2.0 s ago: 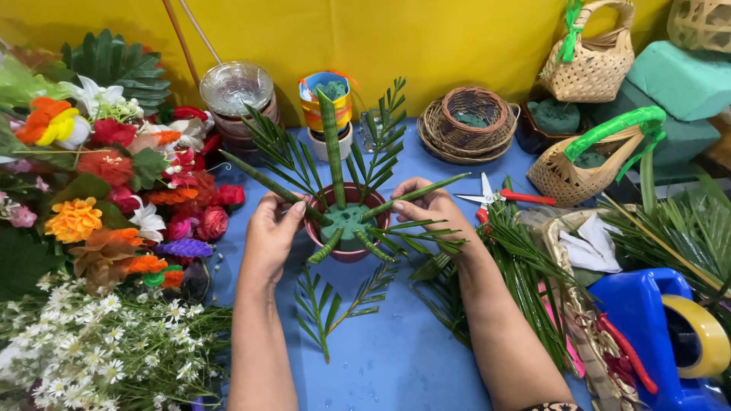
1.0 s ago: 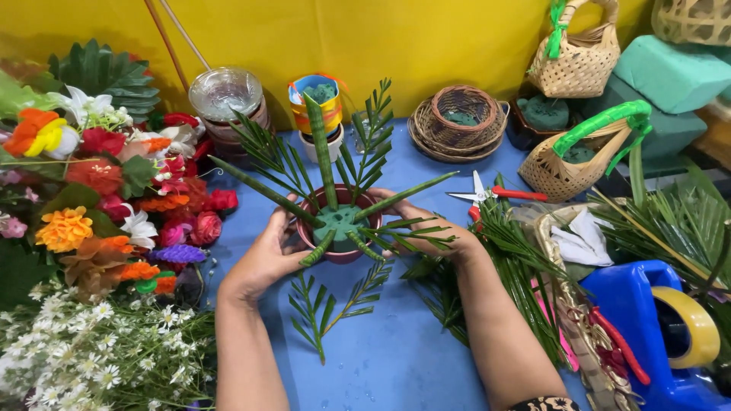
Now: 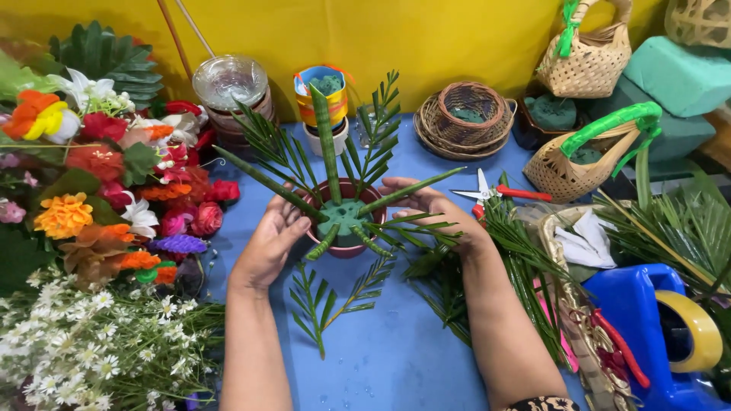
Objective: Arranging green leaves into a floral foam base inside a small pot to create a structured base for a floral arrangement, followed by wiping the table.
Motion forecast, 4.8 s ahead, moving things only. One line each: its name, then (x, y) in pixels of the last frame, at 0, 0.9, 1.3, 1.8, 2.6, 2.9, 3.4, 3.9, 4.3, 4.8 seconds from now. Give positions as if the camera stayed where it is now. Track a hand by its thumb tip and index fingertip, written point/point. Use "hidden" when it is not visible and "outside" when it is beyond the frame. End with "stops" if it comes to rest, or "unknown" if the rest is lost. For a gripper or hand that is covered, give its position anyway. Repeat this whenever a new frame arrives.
trimmed palm sprig with yellow stem: (359, 291) (359, 291) (359, 291) (359, 291) (359, 291) (359, 291) (383, 264) (347, 300) (366, 271) (275, 233)
left hand: (307, 220)/(294, 180) (298, 191)/(309, 197) (297, 194)/(309, 203) (296, 194)/(307, 195) (296, 191)/(303, 192) (297, 192)/(300, 190) (274, 185)/(254, 164) (255, 183)/(211, 162) (314, 234)/(311, 212) (257, 215)/(247, 180)
right hand: (397, 215)/(385, 181) (396, 200)/(386, 184) (393, 193)/(385, 188) (391, 191)/(383, 185) (541, 154)/(539, 145) (367, 348)/(348, 330) (348, 308)/(339, 303) (327, 315)/(334, 308) (368, 249)/(380, 223) (509, 189)/(511, 171)

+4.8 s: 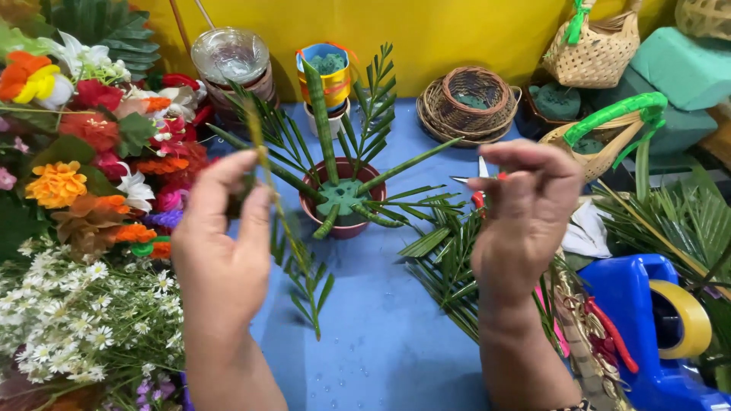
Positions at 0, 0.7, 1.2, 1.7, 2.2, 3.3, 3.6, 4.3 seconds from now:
trimmed palm sprig with yellow stem: (280, 211) (268, 205) (291, 211) (263, 199) (274, 234) (375, 261) (417, 236) (367, 256)
left hand: (261, 192)/(252, 156) (250, 180)/(251, 167) (273, 185)/(274, 171) (245, 177)/(236, 167) (264, 189)/(256, 158) (332, 198)/(357, 181) (291, 194)/(308, 178) (329, 226)/(335, 196)
right hand: (523, 171)/(524, 154) (384, 182)/(378, 178) (379, 179)/(378, 171) (385, 174)/(379, 171) (386, 171)/(378, 170) (363, 234)/(350, 233) (383, 214)/(379, 208) (353, 240)/(357, 240)

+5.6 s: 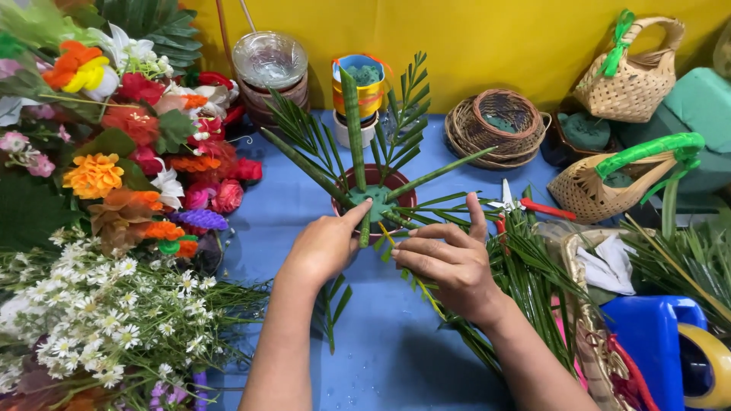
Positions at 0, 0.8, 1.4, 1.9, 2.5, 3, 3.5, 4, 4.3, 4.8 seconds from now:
trimmed palm sprig with yellow stem: (417, 280) (399, 276) (393, 266) (394, 256) stops
dark green palm frond: (440, 209) (440, 209) (440, 209) (440, 209) (440, 209) (447, 204) (455, 201) (461, 197) (460, 196) (457, 202)
left hand: (355, 238)/(367, 204) (353, 236)/(368, 204) (353, 236)/(369, 204) (357, 238)/(368, 203) (348, 250)/(353, 207) (371, 246)/(377, 203) (374, 242)/(380, 214) stops
right hand: (398, 259)/(394, 257) (389, 256)/(383, 254) (388, 239)/(380, 242) (481, 219)/(462, 196) (492, 214)/(474, 191) (429, 215)/(430, 189) (437, 204)/(434, 200) (444, 198)/(442, 196) (441, 199)/(437, 195) (435, 201)/(433, 198)

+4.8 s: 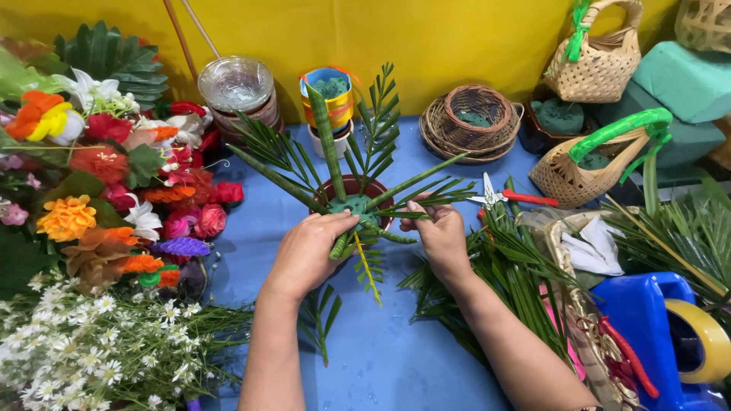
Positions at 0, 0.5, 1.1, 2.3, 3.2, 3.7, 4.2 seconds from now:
trimmed green palm sprig: (321, 320) (321, 320) (321, 320) (321, 320) (294, 290) (320, 278) (245, 208)
left hand: (355, 251)/(359, 222) (355, 251)/(359, 221) (357, 253)/(360, 221) (303, 243)/(310, 231) (290, 256)/(289, 219) (314, 246)/(323, 210) (204, 202)/(155, 177)
right hand: (413, 203)/(411, 200) (416, 204)/(414, 201) (404, 205)/(404, 201) (455, 194)/(465, 175) (405, 236)/(420, 182) (382, 235)/(395, 187) (376, 244)/(397, 190)

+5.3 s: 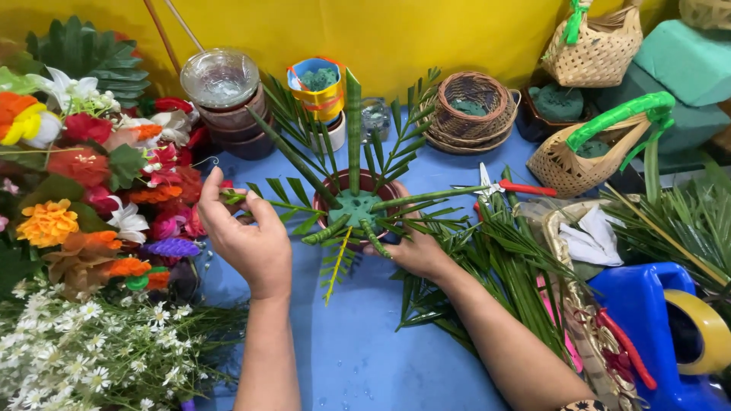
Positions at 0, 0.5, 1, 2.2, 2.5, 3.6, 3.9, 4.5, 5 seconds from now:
left hand: (245, 198)/(215, 172) (256, 198)/(226, 167) (264, 205)/(240, 171) (270, 206)/(269, 192) (271, 202)/(270, 193) (277, 204)/(277, 196) (278, 200)/(284, 198) (284, 206)/(294, 210) (296, 206)/(298, 210)
right hand: (362, 248)/(392, 182) (364, 244)/(395, 177) (363, 242)/(392, 177) (363, 243)/(392, 178) (363, 242)/(391, 177) (367, 245)/(393, 180) (397, 215)/(404, 174) (421, 180)/(417, 166) (387, 170)/(384, 155)

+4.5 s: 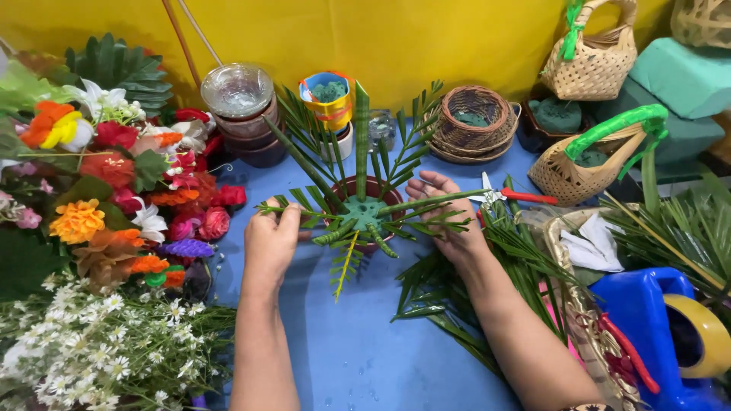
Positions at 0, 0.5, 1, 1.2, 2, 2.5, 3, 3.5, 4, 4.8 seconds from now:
small maroon pot with floral foam and greenery: (363, 216) (363, 216) (363, 216) (363, 216) (363, 216) (363, 216) (363, 216) (363, 216) (363, 216) (352, 226)
left hand: (294, 209)/(303, 214) (306, 209)/(308, 213) (287, 213)/(294, 183) (307, 229)/(301, 189) (294, 209)/(297, 217) (301, 211)/(309, 222) (303, 206)/(312, 216) (305, 205)/(315, 214) (263, 189)/(285, 185) (298, 191)/(305, 180)
right hand: (425, 187)/(421, 174) (393, 176)/(390, 163) (415, 167)/(403, 152) (405, 164)/(399, 151) (410, 152)/(400, 153) (399, 165)/(399, 160) (397, 162)/(398, 160) (396, 166)/(396, 164) (394, 165)/(395, 164) (372, 176)/(376, 169)

